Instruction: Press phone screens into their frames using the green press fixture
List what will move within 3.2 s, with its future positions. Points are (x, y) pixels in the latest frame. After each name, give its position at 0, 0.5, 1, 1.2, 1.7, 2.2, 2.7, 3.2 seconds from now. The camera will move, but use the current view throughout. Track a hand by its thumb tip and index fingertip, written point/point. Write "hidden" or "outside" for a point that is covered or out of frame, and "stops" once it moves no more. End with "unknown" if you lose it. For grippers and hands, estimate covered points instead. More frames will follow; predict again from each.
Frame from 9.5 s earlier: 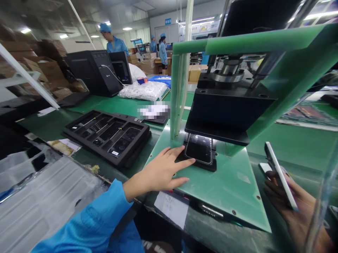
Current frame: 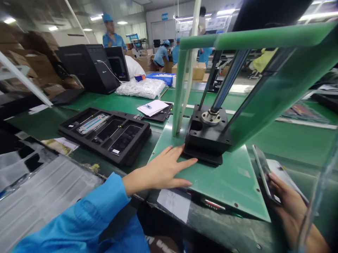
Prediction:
left hand: (192, 185)/(197, 159) (200, 183)/(203, 161) (200, 183)/(202, 161) (201, 184)/(202, 161) stops

